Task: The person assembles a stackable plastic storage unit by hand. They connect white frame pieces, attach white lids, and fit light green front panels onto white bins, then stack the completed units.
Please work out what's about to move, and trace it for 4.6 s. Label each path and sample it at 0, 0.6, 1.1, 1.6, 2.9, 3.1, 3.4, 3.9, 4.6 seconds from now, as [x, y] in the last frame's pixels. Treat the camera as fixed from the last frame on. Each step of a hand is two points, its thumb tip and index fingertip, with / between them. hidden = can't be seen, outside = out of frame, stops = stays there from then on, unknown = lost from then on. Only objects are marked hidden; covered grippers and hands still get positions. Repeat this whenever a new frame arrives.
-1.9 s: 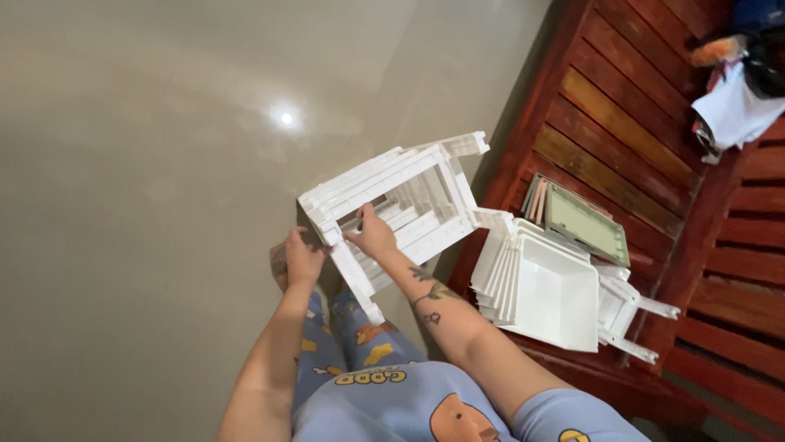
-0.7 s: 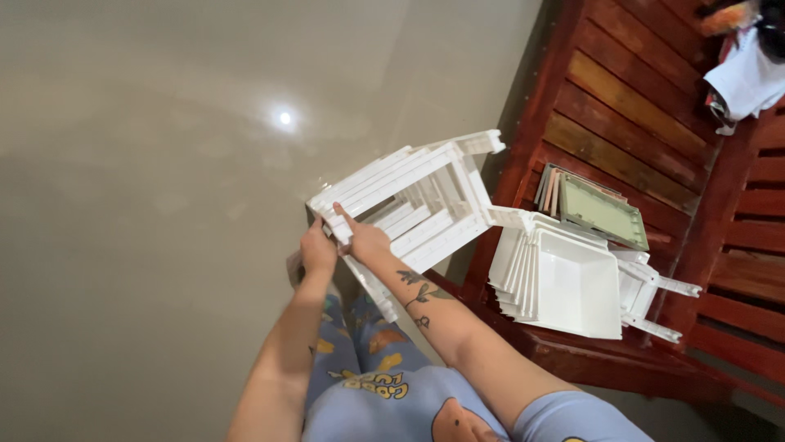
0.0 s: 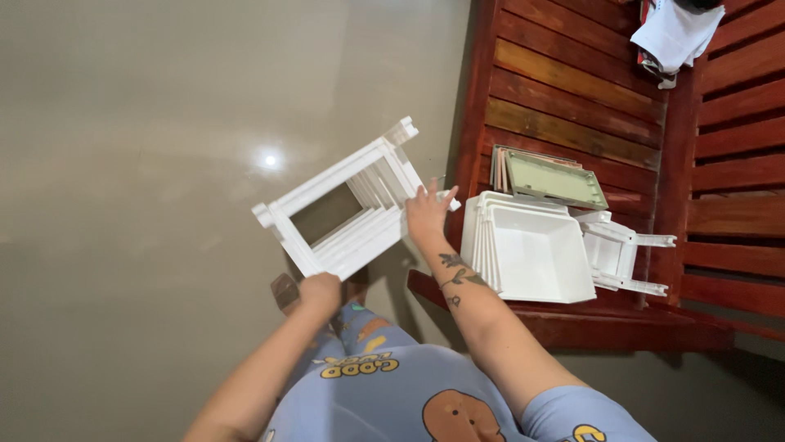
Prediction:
tall stack of white plastic frames: [346, 215] [322, 202] [325, 203] [320, 200] [363, 193] stops
white plastic frame with four legs: [611, 254] [611, 254] [611, 254] [611, 254] [611, 254] [611, 254] [611, 254] [633, 277] [702, 368]
left hand: [331, 289]/[331, 289] [241, 231]/[240, 223] [246, 233]/[252, 224] [240, 226]/[245, 218] [521, 339]/[551, 321] [546, 342]/[571, 323] [587, 327]/[604, 305] [575, 289]/[578, 278] [623, 385]/[630, 358]
right hand: [416, 212]/[414, 203] [390, 239]/[391, 234] [390, 232]/[390, 232] [389, 236]/[387, 235] [563, 347]/[591, 330] [586, 344]/[604, 324] [623, 353]/[641, 331] [636, 362]/[648, 338] [611, 382]/[613, 345]

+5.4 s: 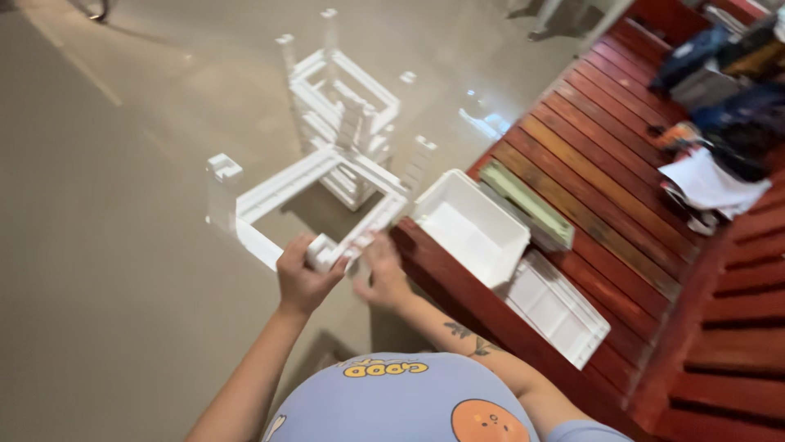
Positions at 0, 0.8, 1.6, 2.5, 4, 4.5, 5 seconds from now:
tall stack of white plastic frames: [346, 129] [346, 129] [346, 129] [346, 129] [346, 129] [293, 111] [301, 94]
white plastic frame with four legs: [319, 209] [293, 181] [308, 103] [323, 120] [304, 116] [301, 121] [308, 101]
left hand: [346, 258]/[322, 249] [230, 237]/[203, 228] [304, 151]/[306, 150] [324, 170]/[327, 174] [295, 202]/[300, 207] [294, 203]/[299, 206] [246, 170]/[244, 169]
right hand: [354, 280]/[352, 241] [367, 214]/[378, 186] [378, 177]/[382, 169] [372, 180]/[366, 193] [314, 182]/[325, 191] [339, 178]/[345, 180] [328, 177]/[328, 184]

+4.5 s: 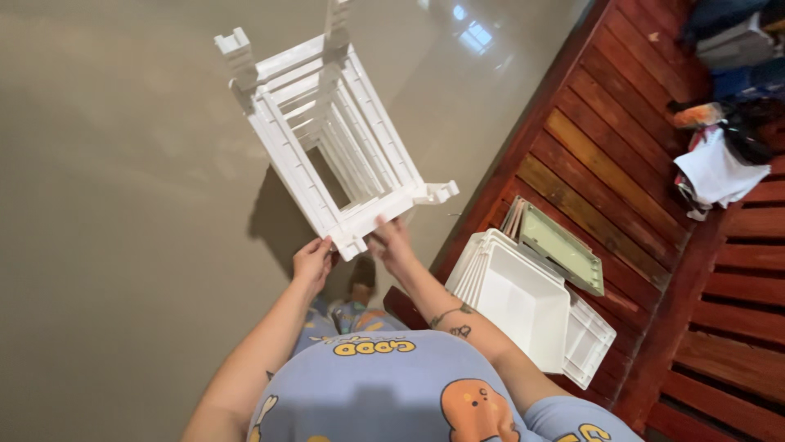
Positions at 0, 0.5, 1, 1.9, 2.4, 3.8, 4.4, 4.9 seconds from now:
tall stack of white plastic frames: [334, 153] [340, 133] [339, 138] [360, 151] [352, 187] [359, 155] [359, 164] [342, 176]
white plastic frame with four legs: [334, 145] [342, 120] [341, 122] [361, 142] [357, 175] [361, 140] [361, 152] [345, 164]
left hand: [328, 239]/[332, 239] [274, 202]/[271, 197] [349, 208]/[344, 210] [353, 223]/[350, 229] [277, 236]/[302, 237] [374, 235]/[369, 240] [381, 241]/[382, 249] [327, 240]/[335, 250]
right hand: [380, 218]/[383, 213] [366, 214]/[364, 215] [376, 199]/[377, 196] [372, 212]/[374, 199] [386, 214]/[391, 209] [397, 228]/[396, 228] [405, 221]/[413, 215] [388, 230]/[390, 229]

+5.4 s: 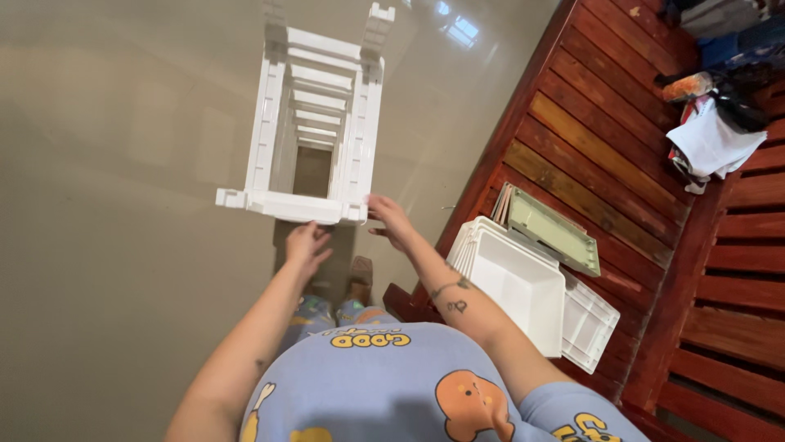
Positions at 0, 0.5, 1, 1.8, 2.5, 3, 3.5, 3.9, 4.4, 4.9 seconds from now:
tall stack of white plastic frames: [315, 141] [318, 130] [320, 136] [327, 184] [340, 162] [311, 190] [323, 186] [340, 191] [326, 179] [323, 174]
white plastic frame with four legs: [314, 126] [321, 117] [321, 125] [331, 173] [343, 141] [312, 181] [327, 177] [346, 185] [329, 165] [326, 168]
left hand: [313, 225]/[314, 226] [344, 202]/[342, 209] [332, 220]/[307, 219] [365, 292]/[361, 268] [264, 239]/[255, 210] [371, 282]/[361, 239] [271, 259]/[248, 243] [313, 251]/[287, 222] [231, 208]/[212, 186] [219, 166]/[217, 150]
right hand: [370, 200]/[365, 201] [361, 199]/[361, 207] [368, 212]/[377, 195] [424, 192]/[455, 172] [412, 211]/[423, 188] [369, 254]/[374, 222] [360, 258]/[381, 251] [361, 219]/[370, 189] [431, 192]/[438, 174] [401, 230]/[397, 223]

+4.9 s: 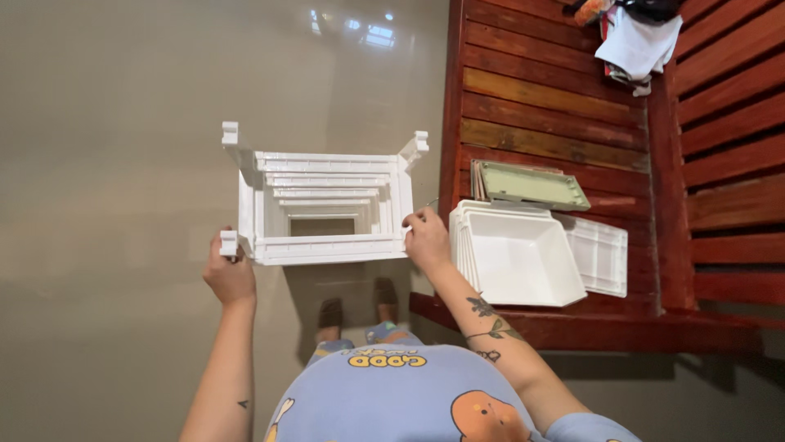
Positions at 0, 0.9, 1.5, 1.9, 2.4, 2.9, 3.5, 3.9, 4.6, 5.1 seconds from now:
tall stack of white plastic frames: [324, 211] [284, 176] stops
white plastic frame with four legs: [325, 205] [313, 161] stops
white rectangular plastic lid: [594, 255] [594, 255] [594, 255] [594, 255] [562, 256] [555, 262] [614, 275] [612, 286] [417, 391] [374, 413]
left hand: [235, 241]/[228, 229] [457, 282]/[468, 270] [572, 289]/[577, 278] [618, 288]/[621, 280] [620, 314]/[615, 307] [626, 326]/[620, 317] [666, 320]/[649, 299] [643, 332]/[616, 314] outside outside
right hand: [409, 231]/[404, 226] [499, 314]/[522, 296] [604, 309]/[633, 291] [636, 294]/[646, 275] [605, 300]/[613, 288] [593, 305]/[619, 290] [634, 313]/[645, 299] [676, 375]/[674, 336] [563, 365]/[534, 327] [502, 373]/[457, 358]

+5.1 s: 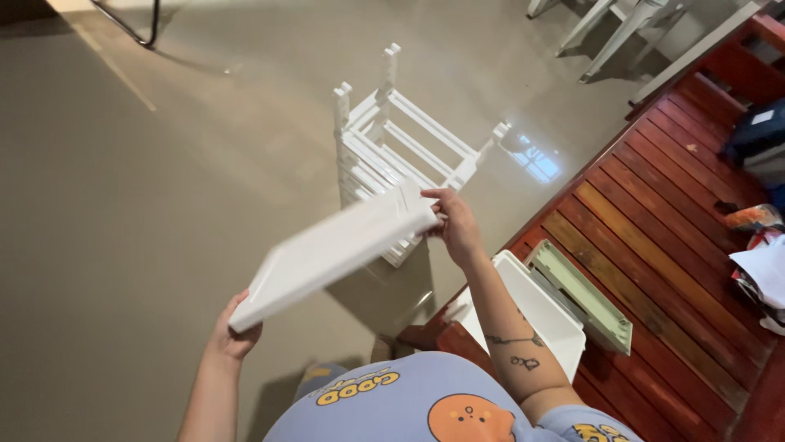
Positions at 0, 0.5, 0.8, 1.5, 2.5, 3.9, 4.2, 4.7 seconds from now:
white rectangular plastic lid: [337, 255] [367, 171] [386, 144] [394, 134] [413, 133] [421, 135] [420, 128] [390, 143]
left hand: [245, 288]/[255, 288] [269, 166]/[270, 166] [307, 120]/[299, 109] [329, 91]/[314, 90] [328, 118]/[328, 119] [335, 124]/[337, 109] [388, 156]/[404, 132] [435, 227]/[463, 188]
right hand: [445, 191]/[423, 193] [449, 206]/[462, 208] [443, 192]/[461, 200] [433, 180]/[453, 182] [334, 143]/[327, 102] [332, 136]/[338, 100] [433, 162]/[454, 145] [449, 213]/[456, 210]

